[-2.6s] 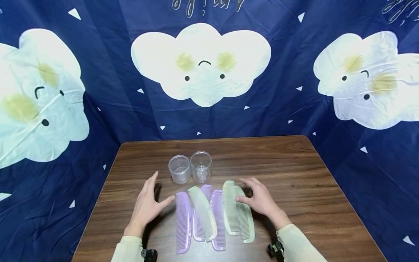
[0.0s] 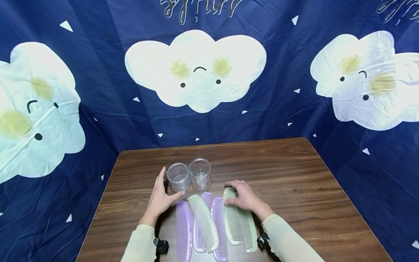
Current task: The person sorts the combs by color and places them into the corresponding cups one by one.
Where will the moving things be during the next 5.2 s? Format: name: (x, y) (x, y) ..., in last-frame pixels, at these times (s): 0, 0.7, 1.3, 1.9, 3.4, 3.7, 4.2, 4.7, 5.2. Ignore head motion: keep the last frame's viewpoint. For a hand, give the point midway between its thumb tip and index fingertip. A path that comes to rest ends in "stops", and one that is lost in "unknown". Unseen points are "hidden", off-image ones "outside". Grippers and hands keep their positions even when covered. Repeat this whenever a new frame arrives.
pale green comb: (232, 217) (232, 217) (234, 218) (235, 218) (239, 218) (236, 214) (237, 209) (239, 206) (237, 200)
right hand: (219, 194) (220, 195) (224, 195) (228, 195) (238, 193) (238, 189) (238, 186) (239, 184) (241, 179)

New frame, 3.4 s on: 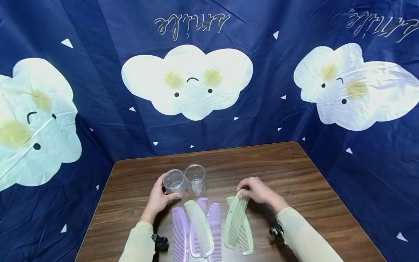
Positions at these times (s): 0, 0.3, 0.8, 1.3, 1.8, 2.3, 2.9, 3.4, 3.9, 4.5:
pale green comb: (234, 220) (231, 216) (231, 211) (233, 207) (231, 201) (229, 193) (225, 185) (220, 184) (212, 177) (197, 174)
right hand: (233, 196) (232, 192) (233, 189) (233, 186) (234, 181) (233, 176) (230, 170) (226, 168) (220, 161) (206, 158)

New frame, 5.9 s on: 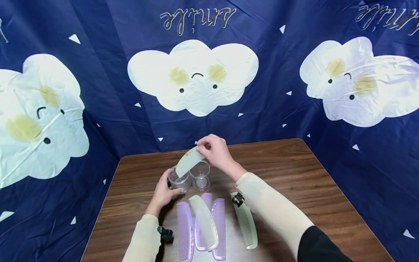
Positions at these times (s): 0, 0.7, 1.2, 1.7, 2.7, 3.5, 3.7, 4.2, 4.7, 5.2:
pale green comb: (189, 162) (185, 166) (184, 169) stops
right hand: (191, 147) (183, 151) (180, 154) (179, 155) (181, 156) (185, 154) (186, 155) (192, 160) (197, 170) (201, 181)

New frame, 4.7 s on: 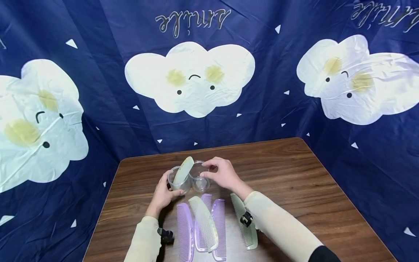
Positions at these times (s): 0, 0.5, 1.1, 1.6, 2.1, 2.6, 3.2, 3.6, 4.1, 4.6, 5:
right hand: (196, 171) (200, 182) (201, 192) (202, 199) (198, 198) (192, 199) (192, 203) stops

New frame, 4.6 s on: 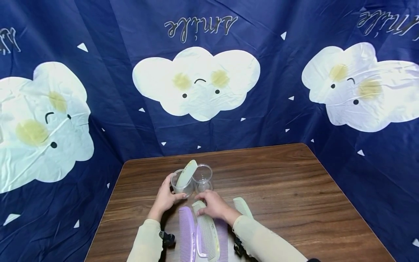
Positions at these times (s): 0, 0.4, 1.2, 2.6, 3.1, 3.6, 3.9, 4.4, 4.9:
pale green comb: (208, 230) (208, 231) (210, 230) (212, 222) (211, 216) (207, 207) (208, 204) (205, 194) (198, 185)
right hand: (190, 208) (191, 207) (200, 203) (205, 193) (207, 189) (209, 187) (210, 185) (205, 177) (202, 168)

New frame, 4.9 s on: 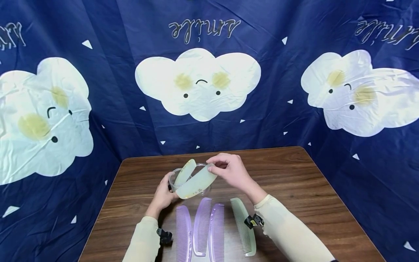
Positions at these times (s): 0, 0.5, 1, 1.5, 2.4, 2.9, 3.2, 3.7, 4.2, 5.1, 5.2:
pale green comb: (197, 183) (192, 174) (192, 170) (190, 169) (186, 172) stops
right hand: (201, 166) (197, 158) (198, 155) (193, 153) (187, 156) (184, 156) (183, 158) (183, 159) (184, 158) (192, 161) (192, 162)

